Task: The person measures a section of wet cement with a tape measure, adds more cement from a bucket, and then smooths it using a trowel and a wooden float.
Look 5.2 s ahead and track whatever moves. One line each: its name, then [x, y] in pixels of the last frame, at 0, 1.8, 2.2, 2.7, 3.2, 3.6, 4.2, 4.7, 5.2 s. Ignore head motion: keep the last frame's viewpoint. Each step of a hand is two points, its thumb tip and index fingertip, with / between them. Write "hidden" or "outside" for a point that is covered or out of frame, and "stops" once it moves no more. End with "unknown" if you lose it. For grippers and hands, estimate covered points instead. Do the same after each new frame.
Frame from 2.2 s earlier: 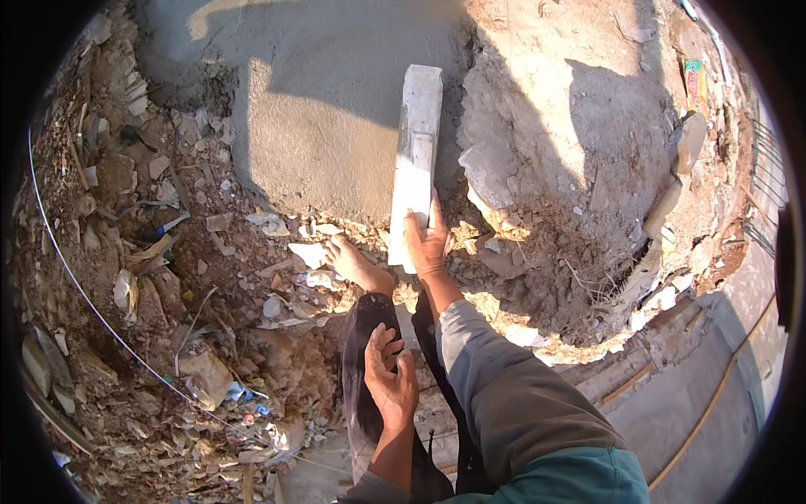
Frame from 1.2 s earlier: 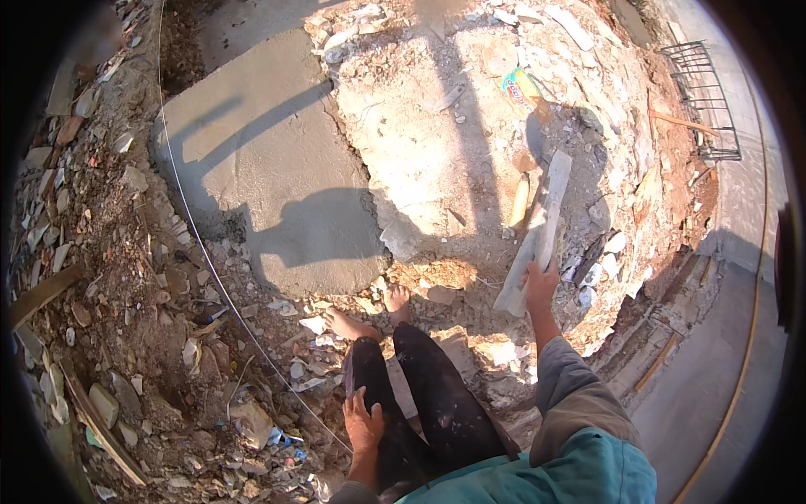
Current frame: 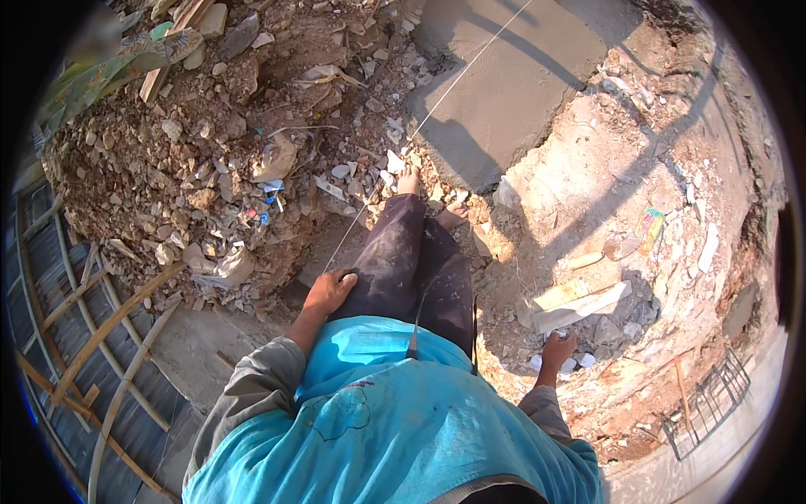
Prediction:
left hand: [354, 278]/[347, 274] [310, 223]/[312, 228] [293, 184]/[292, 191] [312, 215]/[312, 211] [329, 254]/[329, 247] [283, 205]/[287, 209] [329, 162]/[333, 153] [342, 213]/[335, 202] [496, 230]/[482, 222]
right hand: [555, 333]/[574, 331] [549, 330]/[561, 321] [496, 355]/[508, 348] [549, 318]/[562, 306] [568, 304]/[577, 293] [521, 308]/[532, 295] [469, 354]/[480, 350] [631, 278]/[639, 277] [678, 200]/[687, 194]

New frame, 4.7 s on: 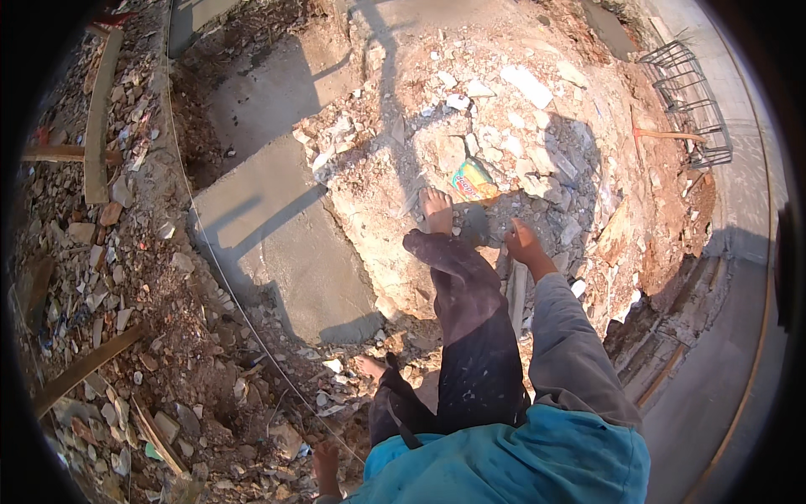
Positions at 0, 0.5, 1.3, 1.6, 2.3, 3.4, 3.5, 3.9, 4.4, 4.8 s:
tape measure: hidden [463, 105] [372, 288] [359, 377] hidden outside outside outside [116, 407] [154, 289]
left hand: [333, 446]/[325, 442] [386, 377]/[380, 376] [362, 297]/[357, 290] [350, 387]/[348, 366] unknown
right hand: [506, 233]/[511, 217] [461, 110]/[459, 94] [366, 290]/[350, 267] [365, 404]/[349, 363] unknown

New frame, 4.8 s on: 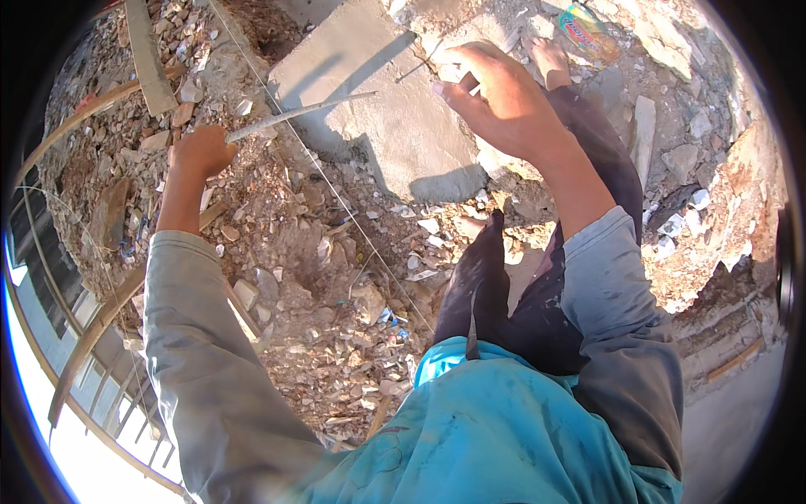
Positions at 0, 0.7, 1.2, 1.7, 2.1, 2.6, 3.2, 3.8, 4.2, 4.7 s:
tape measure: [212, 146] [229, 141] [231, 140] [225, 143] [228, 141] [166, 222] [295, 315] [645, 226] [667, 208] hidden
left hand: [230, 148]/[217, 139] [244, 140]/[230, 143] [245, 141]/[231, 141] [238, 145]/[224, 144] [240, 144]/[228, 144] [174, 215]/[161, 181] [279, 319]/[251, 296] [356, 258]/[340, 237] [335, 294]/[322, 284] [383, 311]/[374, 300]
right hand: [447, 88]/[446, 54] [463, 52]/[463, 23] [456, 54]/[458, 32] [451, 52]/[451, 30] [453, 54]/[453, 32] [454, 48]/[456, 27] [344, 279]/[344, 253] [651, 219]/[647, 219] [660, 229]/[654, 233] [629, 193]/[637, 186]

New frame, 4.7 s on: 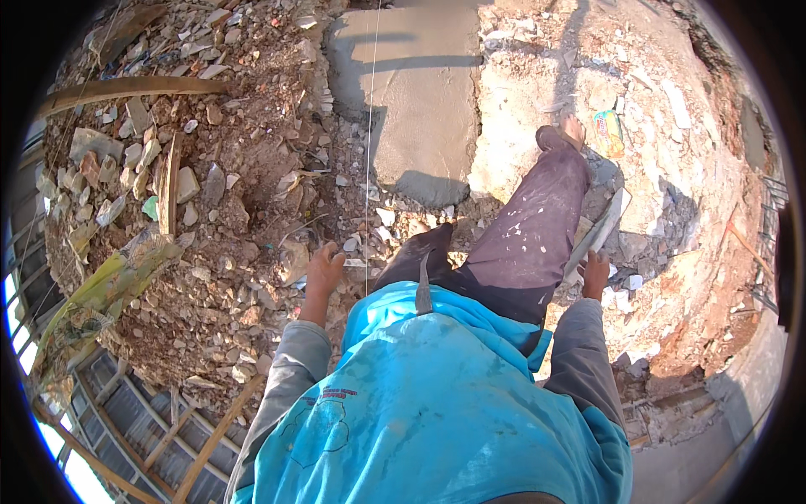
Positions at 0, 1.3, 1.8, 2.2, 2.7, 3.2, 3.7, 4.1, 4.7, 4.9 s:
orange bucket: hidden hidden hidden hidden hidden hidden outside [540, 34] [418, 157] [375, 165]
left hand: [340, 256]/[331, 244] [361, 282]/[361, 289] [426, 275]/[423, 278] [363, 299]/[366, 297] [348, 276]/[354, 277] [333, 260]/[338, 261] [385, 261]/[389, 264] [451, 231]/[450, 232] [468, 179]/[487, 169] [424, 203]/[436, 188]
right hand: [591, 248]/[596, 248] [573, 152]/[591, 114] [575, 130]/[578, 101] [572, 135]/[584, 115] [590, 151]/[607, 138] [642, 207]/[653, 211] [576, 49]/[587, 67] [616, 44]/[605, 47] [502, 65]/[513, 86] [432, 132]/[441, 136]

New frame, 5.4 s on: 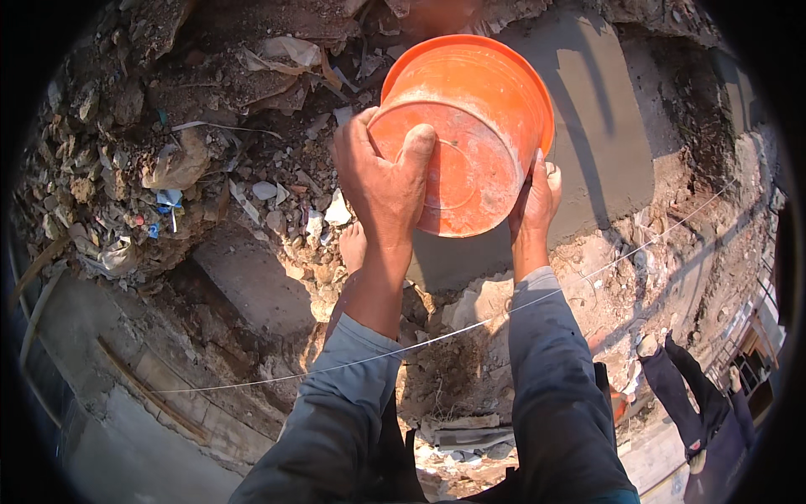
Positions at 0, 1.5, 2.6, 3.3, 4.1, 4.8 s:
orange bucket: [463, 132] [647, 341] stops
orange bucket: [616, 404] [582, 411] [482, 340] [442, 206] [653, 369] [647, 375]
left hand: [425, 134]/[381, 119] [433, 344]/[423, 322] [428, 297]/[455, 302] [411, 213]/[366, 190] [475, 342]/[475, 308] [349, 333]/[345, 308]
right hand: [537, 153]/[538, 173] [605, 447]/[594, 451] [587, 383]/[579, 396] [511, 228]/[503, 223] [623, 406]/[624, 411] [474, 452]/[467, 452]

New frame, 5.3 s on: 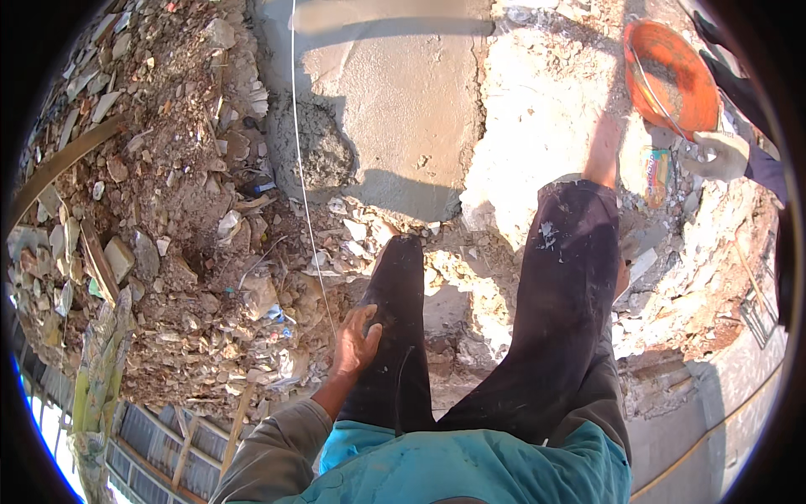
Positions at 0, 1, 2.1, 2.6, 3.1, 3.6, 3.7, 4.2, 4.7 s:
steel trowel with wooden handle: [491, 228] [331, 216] [345, 87] [383, 54] [396, 71] [301, 115] [305, 86] [327, 50] [393, 26]
left hand: [375, 327]/[369, 309] [218, 306]/[201, 301] unknown
right hand: [617, 236]/[614, 241] [365, 213]/[373, 198] [395, 106]/[374, 90] [415, 87]/[407, 66] [418, 108]/[413, 86] [347, 116]/[325, 115] [342, 101]/[322, 96] [356, 73]/[349, 54] [406, 47]/[411, 29]

